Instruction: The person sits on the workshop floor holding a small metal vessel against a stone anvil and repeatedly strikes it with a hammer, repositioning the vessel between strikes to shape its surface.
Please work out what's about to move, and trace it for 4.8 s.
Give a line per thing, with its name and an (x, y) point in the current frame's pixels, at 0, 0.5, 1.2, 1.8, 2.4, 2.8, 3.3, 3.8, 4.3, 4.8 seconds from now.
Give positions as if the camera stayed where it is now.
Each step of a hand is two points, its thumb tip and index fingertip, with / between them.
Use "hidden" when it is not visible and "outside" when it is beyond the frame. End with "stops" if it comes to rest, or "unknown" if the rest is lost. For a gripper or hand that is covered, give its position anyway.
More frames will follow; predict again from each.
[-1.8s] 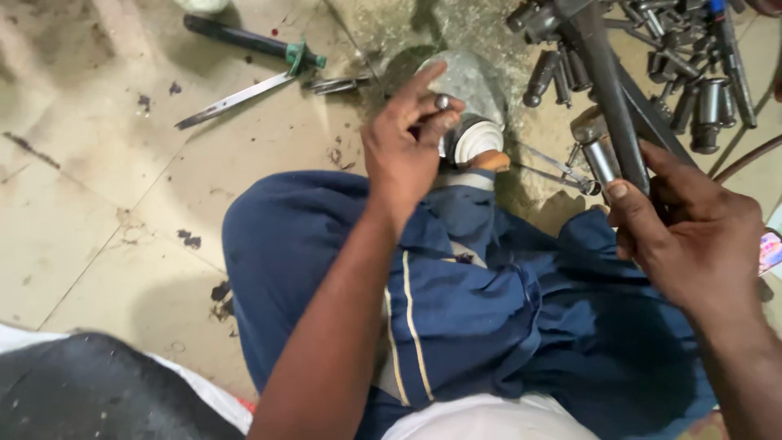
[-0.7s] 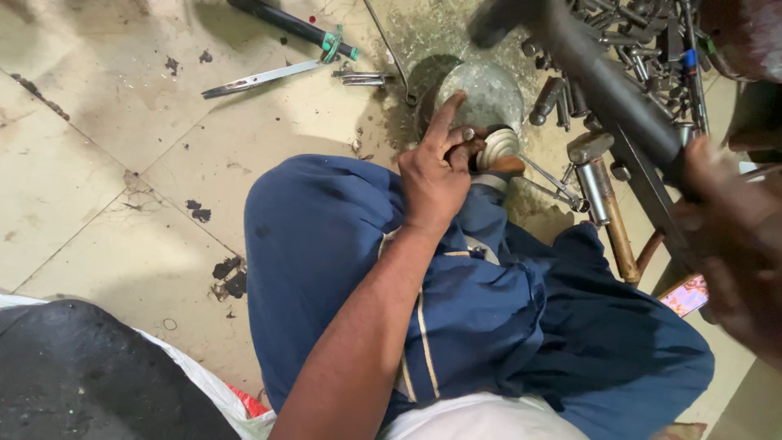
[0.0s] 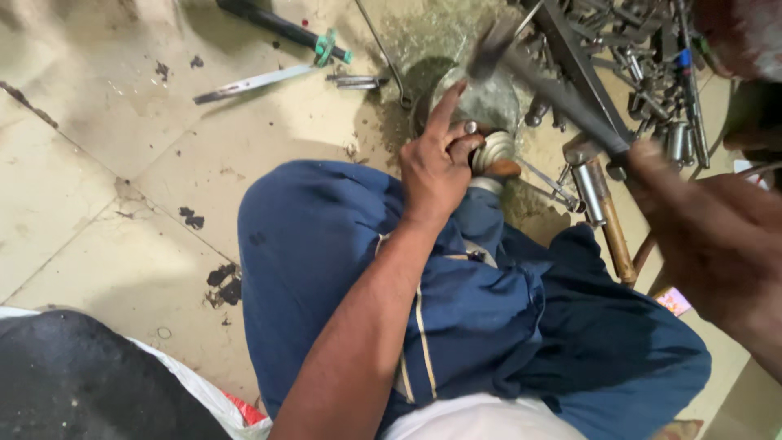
dark steel hammer: (580, 116) (576, 133) (615, 107) (615, 140) (597, 81) (579, 62) (578, 72) (609, 84) (654, 161) (670, 147)
small steel punch: (470, 131) (485, 120) (510, 101) (511, 93) (492, 128) (501, 154) (493, 151) (478, 85) (528, 106) (509, 117)
left hand: (472, 137)/(459, 82) (484, 122)/(478, 62) (506, 107)/(516, 35) (511, 97)/(526, 57) (500, 137)/(504, 118) (503, 168)/(507, 146) (494, 161)/(497, 144) (494, 91)/(502, 62) (516, 115)/(544, 83) (499, 123)/(524, 84)
right hand: (634, 208)/(623, 153) (637, 199)/(628, 145) (653, 177)/(656, 133) (581, 187)/(590, 184) (548, 140)/(573, 125) (543, 128)/(563, 108) (541, 135)/(561, 122) (586, 141)/(592, 130) (668, 226)/(674, 198) (688, 237)/(704, 191)

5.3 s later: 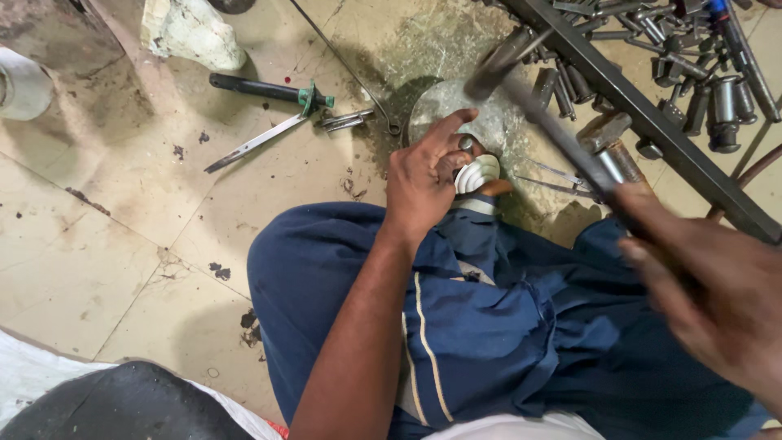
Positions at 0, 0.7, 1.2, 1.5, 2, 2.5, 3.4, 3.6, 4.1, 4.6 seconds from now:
dark steel hammer: (580, 159) (695, 112) (574, 177) (619, 154) (631, 157) (698, 139) (645, 160) (697, 133) (616, 155) (695, 141)
small steel punch: (466, 147) (477, 143) (490, 140) (499, 132) (508, 129) (513, 115) (526, 122) (523, 122) (507, 124) (448, 130)
left hand: (447, 156)/(465, 111) (463, 152)/(480, 100) (487, 140)/(497, 90) (490, 137)/(509, 86) (499, 139)/(526, 83) (501, 127)/(530, 67) (504, 125)/(550, 80) (501, 130)/(547, 83) (495, 134)/(526, 83) (462, 139)/(460, 93)
right hand: (631, 264)/(615, 210) (663, 259)/(685, 196) (633, 251)/(635, 194) (644, 239)/(654, 180) (657, 234)/(666, 183) (699, 239)/(718, 188) (657, 227)/(668, 182) (679, 221)/(699, 176) (641, 221)/(650, 171) (682, 232)/(712, 179)

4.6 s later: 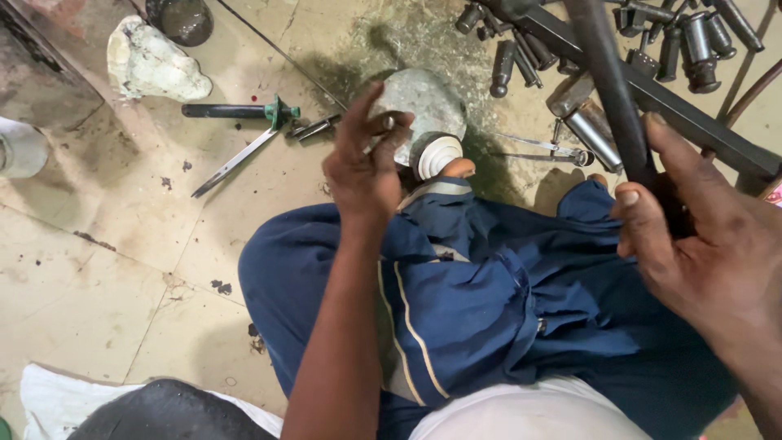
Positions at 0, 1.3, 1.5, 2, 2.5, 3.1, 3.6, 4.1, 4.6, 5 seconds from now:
dark steel hammer: (617, 98) (536, 124) (480, 159) (481, 162) (459, 177) (442, 192) (426, 210) (439, 112) (403, 176) (548, 104)
small steel punch: (385, 127) (406, 145) (401, 150) (395, 155) (391, 168) (375, 184) (369, 179) (363, 174) (357, 164) (377, 153)
left hand: (403, 134)/(386, 90) (401, 154)/(393, 108) (403, 155)/(385, 115) (388, 162)/(369, 123) (386, 174)/(362, 136) (383, 187)/(351, 158) (378, 190)/(348, 158) (373, 177)/(327, 142) (366, 165)/(316, 124) (389, 145)/(382, 114)
right hand: (621, 193)/(641, 134) (590, 252)/(575, 181) (544, 243)/(501, 172) (565, 249)/(518, 204) (553, 247)/(494, 200) (533, 259)/(469, 211) (539, 256)/(475, 220) (519, 213)/(475, 154) (491, 223)/(444, 175) (522, 177)/(529, 165)

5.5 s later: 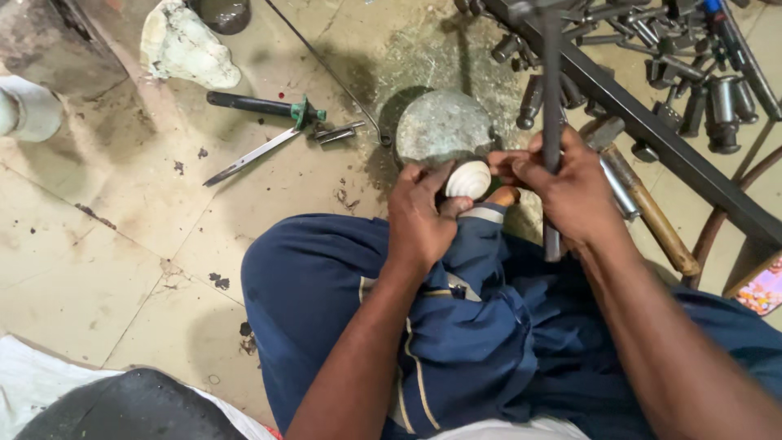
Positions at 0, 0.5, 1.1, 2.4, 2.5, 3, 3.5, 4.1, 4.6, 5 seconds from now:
dark steel hammer: (552, 122) (558, 143) (623, 184) (517, 199) (561, 174) (506, 199) (516, 181) (644, 220) (660, 200) (607, 181)
small steel punch: (403, 179) (397, 178) (437, 164) (439, 171) (437, 171) (431, 177) (425, 180) (473, 143) (493, 147) (486, 147)
left hand: (469, 202)/(452, 161) (409, 177)/(406, 147) (442, 171)/(440, 135) (437, 166)/(433, 132) (436, 167)/(432, 133) (432, 175)/(418, 140) (427, 182)/(412, 145) (473, 152)/(479, 108) (474, 153)/(510, 114) (470, 154)/(500, 113)
right hand: (520, 167)/(531, 154) (536, 194)/(539, 181) (630, 279)/(635, 247) (582, 284)/(558, 230) (582, 280)/(558, 228) (599, 281)/(557, 233) (592, 280)/(546, 228) (648, 297)/(669, 251) (668, 288)/(690, 240) (631, 267)/(641, 215)

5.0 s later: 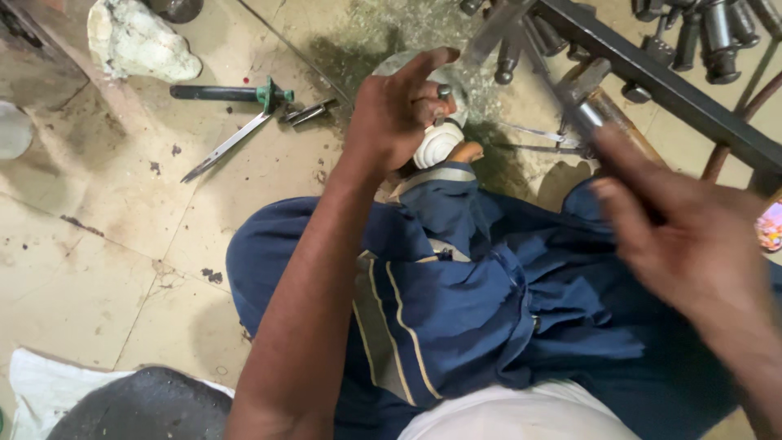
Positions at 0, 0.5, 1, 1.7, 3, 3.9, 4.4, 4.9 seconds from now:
dark steel hammer: (568, 110) (614, 75) (508, 107) (594, 94) (597, 89) (503, 101) (481, 107) (454, 104)
small steel punch: (444, 95) (428, 99) (413, 103) (393, 84) (452, 84) (417, 99) (401, 111) (384, 127)
left hand: (428, 106)/(452, 53) (421, 111)/(431, 57) (412, 113)/(413, 61) (420, 95)/(403, 44) (459, 95)/(464, 39) (418, 109)/(414, 55) (407, 115)/(381, 63) (389, 129)/(354, 86)
right hand: (602, 203)/(609, 144) (591, 182)/(597, 109) (589, 199)/(563, 138) (618, 169)/(623, 115) (612, 179)/(627, 124) (574, 181)/(556, 127) (559, 190)/(530, 123) (556, 208)/(494, 137)

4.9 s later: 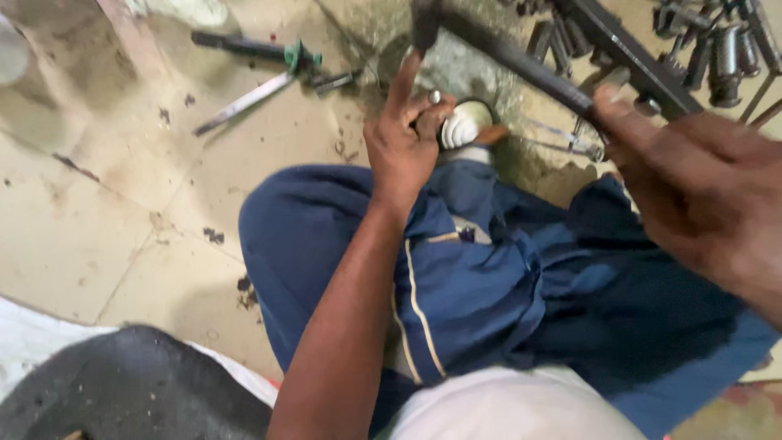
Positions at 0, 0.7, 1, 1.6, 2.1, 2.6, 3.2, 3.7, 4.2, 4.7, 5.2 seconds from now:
dark steel hammer: (538, 76) (560, 93) (567, 60) (556, 58) (637, 126) (623, 117) (528, 126) (602, 74) (520, 117) (645, 81) (559, 111)
small steel punch: (434, 100) hidden hidden (426, 124) (424, 79) (457, 93) (450, 93) (442, 97) (444, 97) (458, 86) (469, 84)
left hand: (438, 104)/(412, 53) (483, 126)/(472, 91) (486, 132)/(461, 106) (440, 125)/(431, 96) (436, 93)/(430, 56) (449, 100)/(460, 57) (449, 95)/(449, 45) (434, 104)/(435, 57) (438, 98)/(433, 49) (449, 91)/(453, 33) (461, 88)/(465, 24)
right hand: (621, 191)/(581, 110) (537, 125)/(541, 118) (539, 107)/(544, 97) (539, 108)/(541, 97) (621, 198)/(619, 182) (637, 214)/(656, 150) (599, 214)/(595, 167) (612, 187)/(600, 141) (592, 201)/(583, 129) (636, 179)/(632, 124) (602, 190)/(600, 139)

